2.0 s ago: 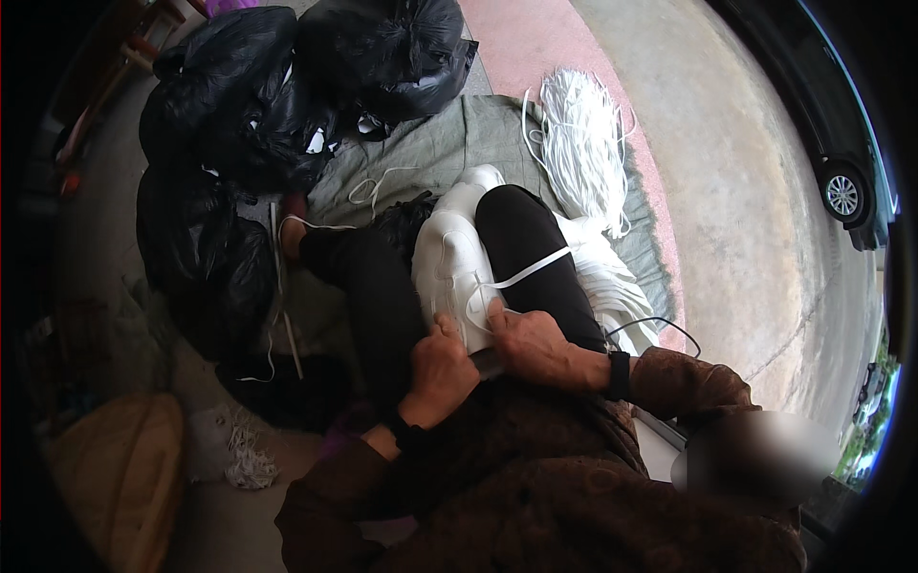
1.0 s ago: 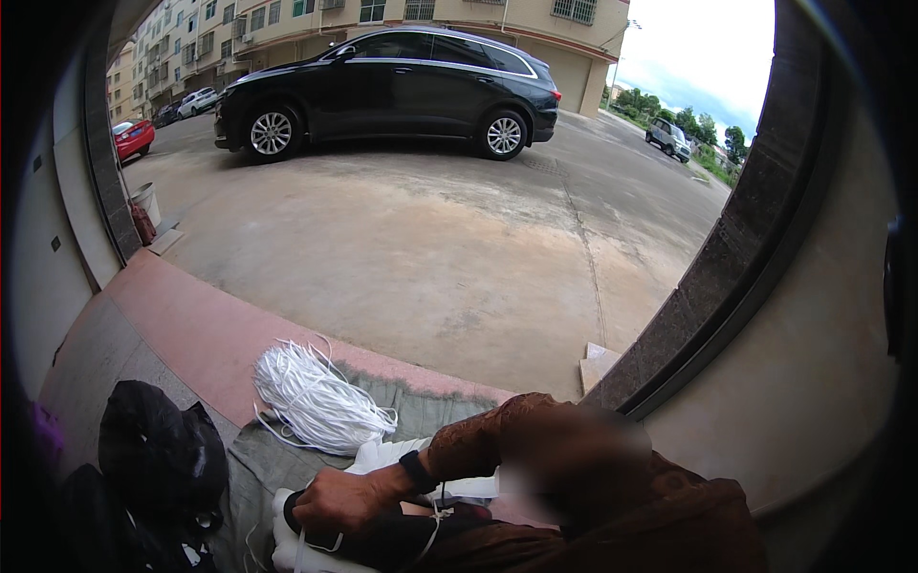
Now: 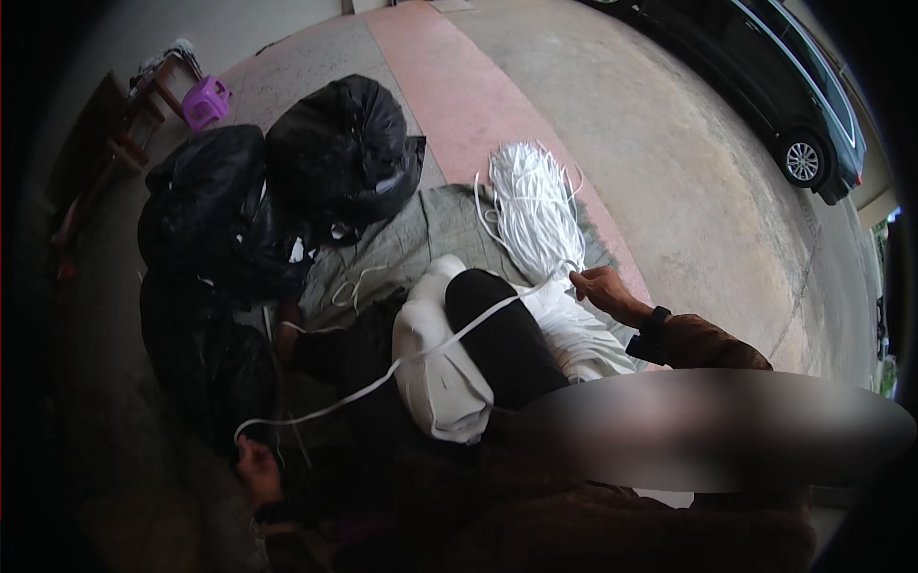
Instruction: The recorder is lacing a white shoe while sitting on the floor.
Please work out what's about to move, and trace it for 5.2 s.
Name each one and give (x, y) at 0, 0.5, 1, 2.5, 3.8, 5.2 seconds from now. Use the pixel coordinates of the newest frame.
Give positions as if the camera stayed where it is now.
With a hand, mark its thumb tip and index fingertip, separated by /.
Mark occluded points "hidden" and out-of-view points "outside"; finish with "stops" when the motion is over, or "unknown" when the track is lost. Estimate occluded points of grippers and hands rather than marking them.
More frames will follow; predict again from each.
left hand: (237, 438)/(245, 432) (410, 368)/(403, 369) (417, 362)/(411, 342) (416, 382)/(394, 347) (432, 385)/(406, 340) (454, 376)/(431, 366)
right hand: (571, 275)/(583, 301) (455, 346)/(457, 352) (470, 346)/(472, 339) (424, 373)/(419, 350) (466, 385)/(461, 361) (468, 377)/(456, 355)

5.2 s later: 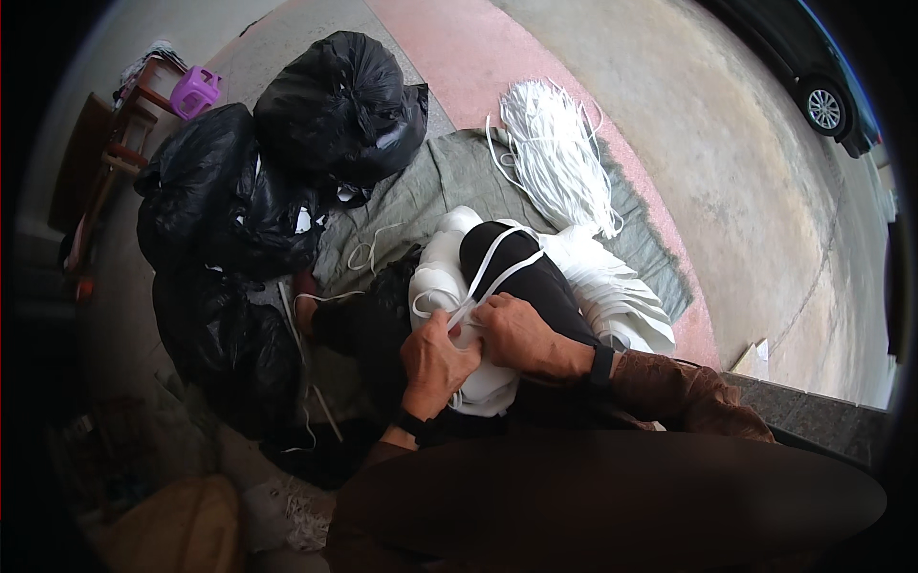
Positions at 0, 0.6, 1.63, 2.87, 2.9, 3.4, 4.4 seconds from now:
flat white shoelace: (466, 305) (468, 312) (459, 312) (448, 328) (451, 327) (445, 352) (452, 332)
left hand: (476, 341)/(451, 333) (476, 335)/(459, 329) (429, 355)/(416, 355) (385, 367)/(389, 352) (401, 360)/(409, 347) (223, 436)/(216, 421) (290, 331)/(305, 340)

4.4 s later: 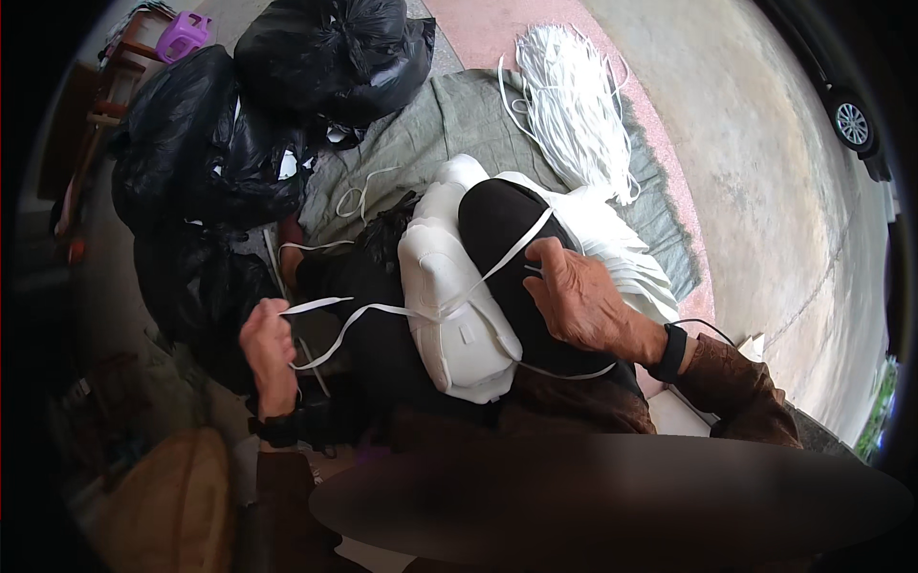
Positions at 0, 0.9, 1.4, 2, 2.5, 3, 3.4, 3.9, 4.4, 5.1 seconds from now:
white shoe: (456, 308) (451, 310) (454, 311) (449, 312) (447, 320) (440, 328) (446, 331) (457, 321) (450, 311) (447, 312)
flat white shoelace: (448, 309) (449, 313) (458, 305) (452, 313) (448, 312) (430, 332) (447, 323) (473, 302) (443, 316) (461, 322)
left hand: (267, 300)/(284, 309) (417, 328)/(416, 328) (445, 322)/(435, 322) (420, 355)/(429, 321) (428, 339)/(404, 300) (426, 347)/(398, 327) (467, 374)/(467, 368) (460, 362)/(459, 367) (250, 398)/(244, 406) (458, 359)/(444, 363)
right hand: (528, 276)/(533, 254) (484, 301)/(476, 290) (484, 303)/(479, 288) (486, 330)/(479, 321) (468, 364)/(459, 347) (451, 356)/(451, 340) (481, 307)/(488, 310) (601, 204)/(607, 192) (472, 282)/(493, 285) (476, 314)/(475, 297)

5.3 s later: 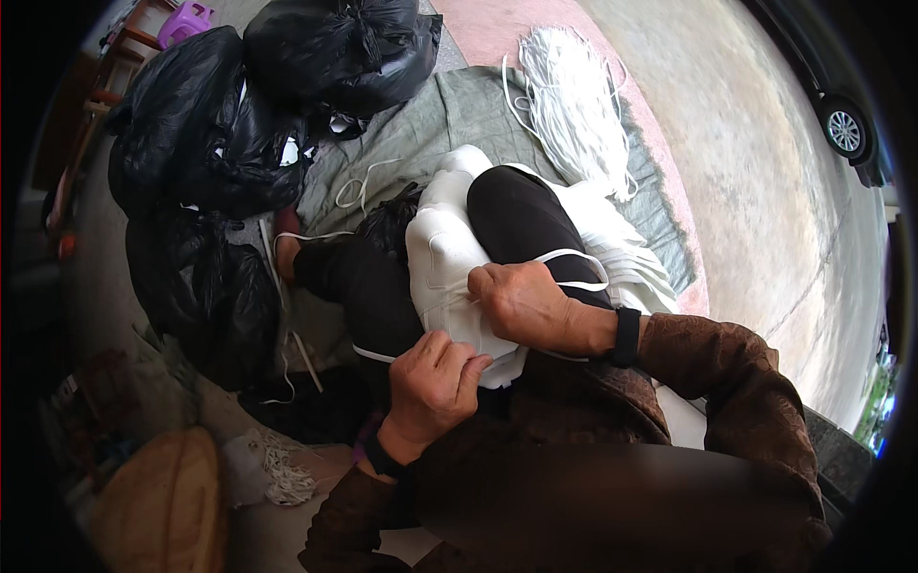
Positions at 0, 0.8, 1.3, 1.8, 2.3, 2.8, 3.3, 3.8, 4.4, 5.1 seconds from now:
white shoe: (456, 292) (463, 283) (452, 297) (456, 292) (466, 295) (463, 307) (452, 306) (437, 307) (461, 307) (448, 308)
flat white shoelace: (462, 298) (465, 290) (453, 305) (459, 299) (460, 305) (450, 307) (452, 308) (440, 311) (455, 327) (433, 323)
left hand: (480, 358)/(466, 361) (150, 373)/(159, 396) (375, 351)/(380, 354) (441, 310)/(424, 298) (419, 346)/(398, 304) (478, 396)/(473, 372) (472, 350)/(488, 352) (461, 360)/(475, 371) (362, 390)/(379, 414) (469, 355)/(406, 287)
right hand: (480, 302)/(481, 291) (509, 299)/(513, 288) (494, 303)/(493, 297) (499, 303)/(502, 296) (519, 304)/(506, 293) (506, 310)/(504, 299) (513, 298)/(506, 293) (478, 320)/(490, 306) (453, 469)/(441, 451) (474, 309)/(465, 291)

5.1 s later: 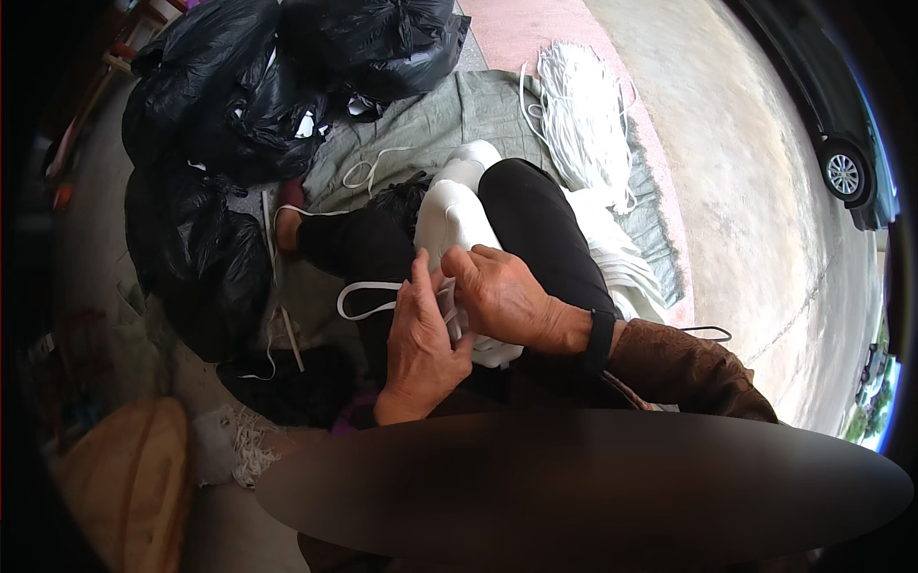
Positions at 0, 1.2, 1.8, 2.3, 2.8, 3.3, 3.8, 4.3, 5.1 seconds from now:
white shoe: (462, 272) (487, 265) (486, 264) (486, 258) (478, 266) (490, 266) (470, 266) stops
flat white shoelace: (442, 291) (474, 297) (478, 274) (478, 265) (478, 270) (480, 277) (456, 302) (483, 291) (496, 280)
left hand: (472, 329)/(420, 251) (411, 374)/(410, 358) (465, 292)/(465, 288) (467, 291)/(465, 286) (474, 295)/(473, 294) (475, 339)/(472, 301) (453, 341)/(491, 337) (458, 338)/(434, 311) (466, 312)/(465, 293)
right hand: (480, 287)/(475, 265) (535, 361)/(539, 357) (499, 311)/(484, 330) (489, 314)/(488, 336) (485, 321)/(485, 339) (493, 351)/(502, 373) (502, 308)/(507, 290) (678, 174)/(683, 185) (533, 323)/(536, 311)

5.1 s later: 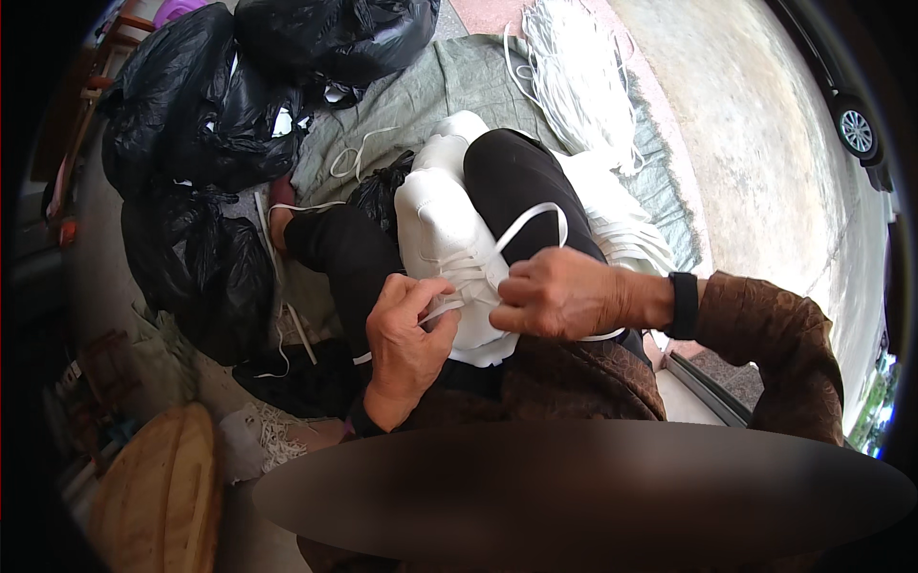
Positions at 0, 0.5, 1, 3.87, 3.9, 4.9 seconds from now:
flat white shoelace: (473, 279) (469, 274) (455, 288) (462, 299) (461, 300) (455, 293)
left hand: (450, 311)/(446, 291) (433, 304)/(411, 313) (144, 370)/(152, 391) (322, 357)/(293, 346) (352, 348)/(294, 327) (425, 319)/(418, 315)
right hand: (520, 320)/(522, 308) (542, 279)/(548, 260) (504, 275)/(510, 259) (563, 264)/(569, 258) (549, 284)/(554, 275) (513, 293)/(518, 276)

